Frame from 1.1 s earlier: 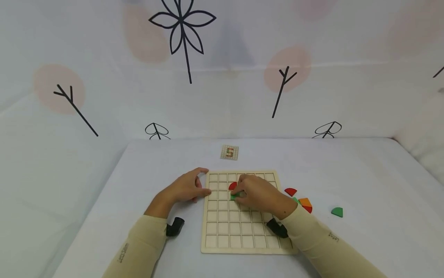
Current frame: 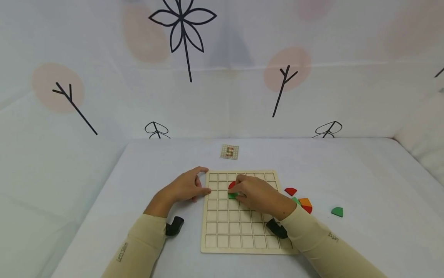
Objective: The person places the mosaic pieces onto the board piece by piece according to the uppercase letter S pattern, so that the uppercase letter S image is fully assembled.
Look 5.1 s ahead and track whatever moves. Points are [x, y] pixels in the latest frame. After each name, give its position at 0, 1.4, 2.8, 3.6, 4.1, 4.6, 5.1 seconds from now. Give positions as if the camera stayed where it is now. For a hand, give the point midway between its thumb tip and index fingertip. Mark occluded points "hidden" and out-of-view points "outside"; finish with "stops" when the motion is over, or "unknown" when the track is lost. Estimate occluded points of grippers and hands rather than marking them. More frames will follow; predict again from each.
green quarter-circle tile: [337, 212] [337, 212] [337, 212] [338, 211] [337, 209] [328, 200] [313, 189]
right hand: [238, 199] [251, 183] [333, 203] [342, 213] [341, 212] [333, 204] [317, 192]

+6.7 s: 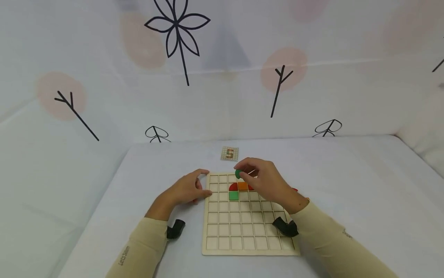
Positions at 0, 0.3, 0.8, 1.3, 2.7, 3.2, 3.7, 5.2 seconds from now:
green quarter-circle tile: [238, 174] [235, 180] [232, 194] [234, 203] stops
right hand: [243, 174] [239, 180] [237, 193] [239, 202] [239, 208] [240, 204] [264, 186] [311, 203]

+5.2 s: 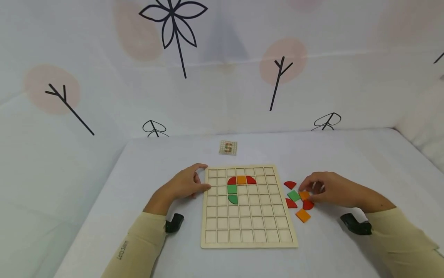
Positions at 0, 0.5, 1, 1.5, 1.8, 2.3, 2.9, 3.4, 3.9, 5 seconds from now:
orange square tile: [305, 195] [305, 196] [304, 195] [304, 194] [306, 194] [289, 187] [255, 186] [244, 181] [242, 191] [245, 199]
right hand: [310, 198] [309, 199] [309, 197] [310, 198] [310, 198] [294, 191] [261, 189] [249, 184] [248, 195] [250, 203]

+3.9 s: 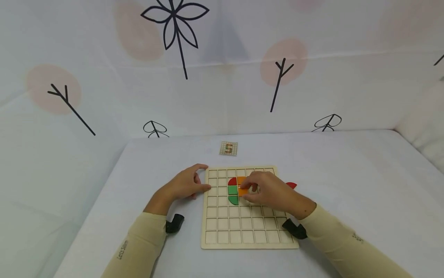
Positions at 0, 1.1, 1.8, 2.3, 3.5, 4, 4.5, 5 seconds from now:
orange square tile: [243, 192] [246, 200] stops
right hand: [248, 196] [251, 204] [251, 203] [250, 203] [249, 201] [255, 191] [263, 185] [284, 178]

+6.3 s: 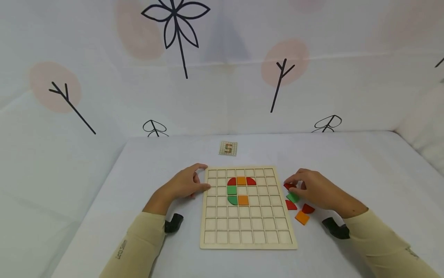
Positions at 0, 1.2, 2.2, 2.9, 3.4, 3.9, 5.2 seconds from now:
red quarter-circle tile: [289, 186] [291, 188] [292, 184] [271, 181] [256, 177] [253, 192] [253, 199]
right hand: [293, 189] [295, 191] [296, 188] [275, 186] [262, 180] [257, 194] [256, 202]

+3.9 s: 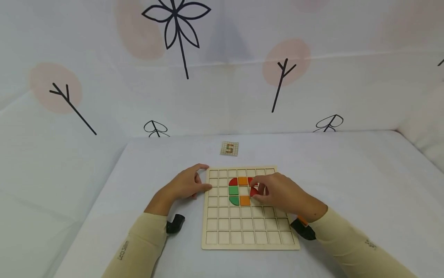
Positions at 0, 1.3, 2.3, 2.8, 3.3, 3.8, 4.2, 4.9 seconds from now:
red quarter-circle tile: [254, 192] [255, 199] stops
right hand: [258, 195] [258, 202] [258, 204] [257, 204] [276, 193] [301, 200] [301, 207] [301, 207]

